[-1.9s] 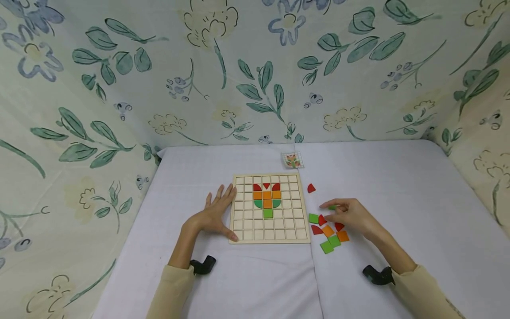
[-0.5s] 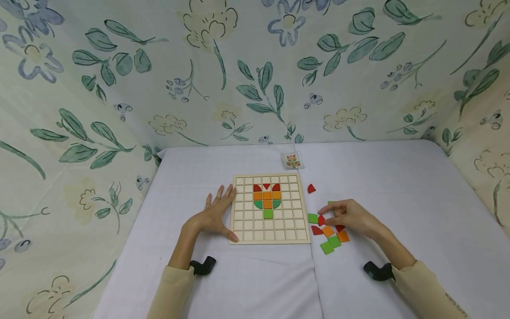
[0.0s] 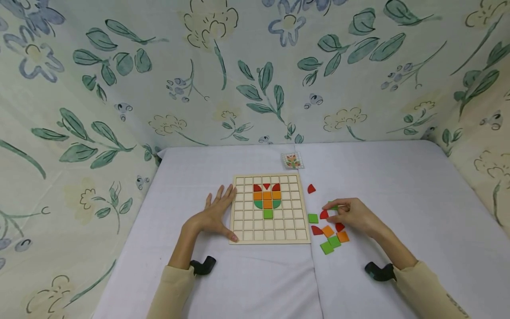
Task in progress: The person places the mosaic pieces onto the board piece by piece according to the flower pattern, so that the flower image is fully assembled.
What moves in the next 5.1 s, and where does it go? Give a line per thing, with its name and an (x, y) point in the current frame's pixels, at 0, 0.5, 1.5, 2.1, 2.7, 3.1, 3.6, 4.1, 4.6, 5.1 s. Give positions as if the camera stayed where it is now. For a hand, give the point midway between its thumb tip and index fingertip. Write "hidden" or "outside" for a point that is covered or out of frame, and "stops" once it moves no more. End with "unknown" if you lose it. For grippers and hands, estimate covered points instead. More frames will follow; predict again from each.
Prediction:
red quarter-circle tile: (324, 215) (323, 213) (280, 214) stops
green square tile: (334, 207) (334, 207) (334, 207) (334, 207) (334, 207) (334, 207) (332, 206) (329, 205) (327, 206) (305, 205)
right hand: (331, 214) (328, 213) (285, 215) (284, 216) (298, 208) (330, 202) (339, 207) (338, 207) (335, 207) (312, 206)

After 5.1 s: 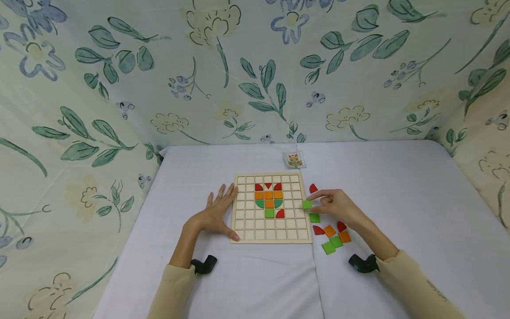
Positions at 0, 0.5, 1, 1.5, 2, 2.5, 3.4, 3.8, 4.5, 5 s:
green square tile: (307, 205) (292, 212) stops
right hand: (314, 205) (299, 214) (297, 213) (295, 212) (314, 201) (327, 195) (319, 187) (323, 191) (320, 192) (320, 195)

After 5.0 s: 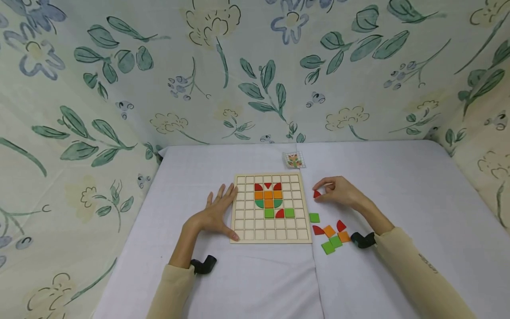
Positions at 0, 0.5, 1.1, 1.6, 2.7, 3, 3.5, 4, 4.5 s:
red quarter-circle tile: (317, 194) (322, 197) (324, 198) (325, 198) (295, 220) (294, 222) stops
right hand: (320, 196) (325, 199) (328, 201) (328, 201) (297, 223) (295, 225) (296, 225) (293, 224) (308, 214)

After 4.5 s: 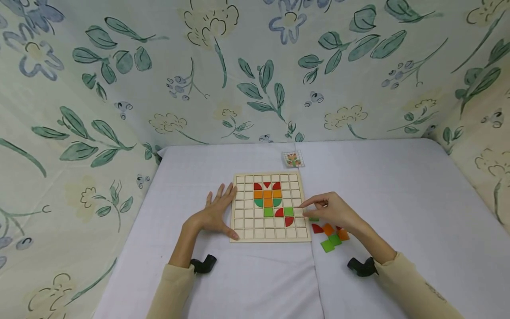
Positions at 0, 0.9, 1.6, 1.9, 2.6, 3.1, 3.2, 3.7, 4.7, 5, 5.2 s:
orange square tile: (328, 229) (327, 229) (327, 220) (328, 219) (325, 216) (307, 213) (298, 215) (283, 222) stops
right hand: (306, 213) (330, 226) (333, 219) (332, 221) (332, 219) (313, 215) (305, 218) (289, 224) (286, 224) (299, 217) (316, 215)

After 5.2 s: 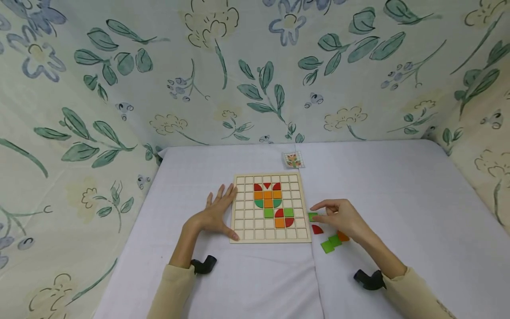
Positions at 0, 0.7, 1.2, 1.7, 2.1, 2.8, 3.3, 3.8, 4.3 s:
green square tile: (312, 216) (312, 216) (313, 216) (316, 215) (316, 213) (313, 212) (312, 212) (296, 213) (273, 222)
right hand: (317, 216) (330, 221) (319, 218) (324, 216) (324, 214) (321, 214) (319, 213) (301, 214) (279, 225)

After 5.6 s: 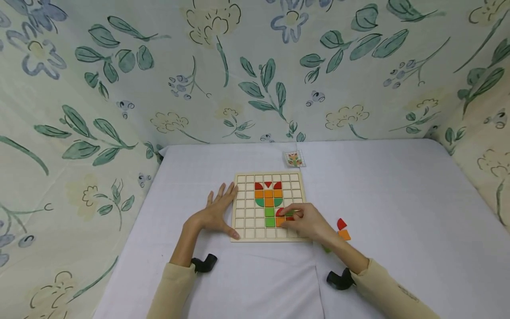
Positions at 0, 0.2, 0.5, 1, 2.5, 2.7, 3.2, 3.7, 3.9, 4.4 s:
green square tile: (336, 240) (336, 240) (336, 240) (335, 239) (330, 227) (327, 223) (294, 222) (274, 231) stops
right hand: (285, 221) (301, 218) (326, 221) (341, 236) (337, 230) (335, 225) (302, 225) (282, 235) stops

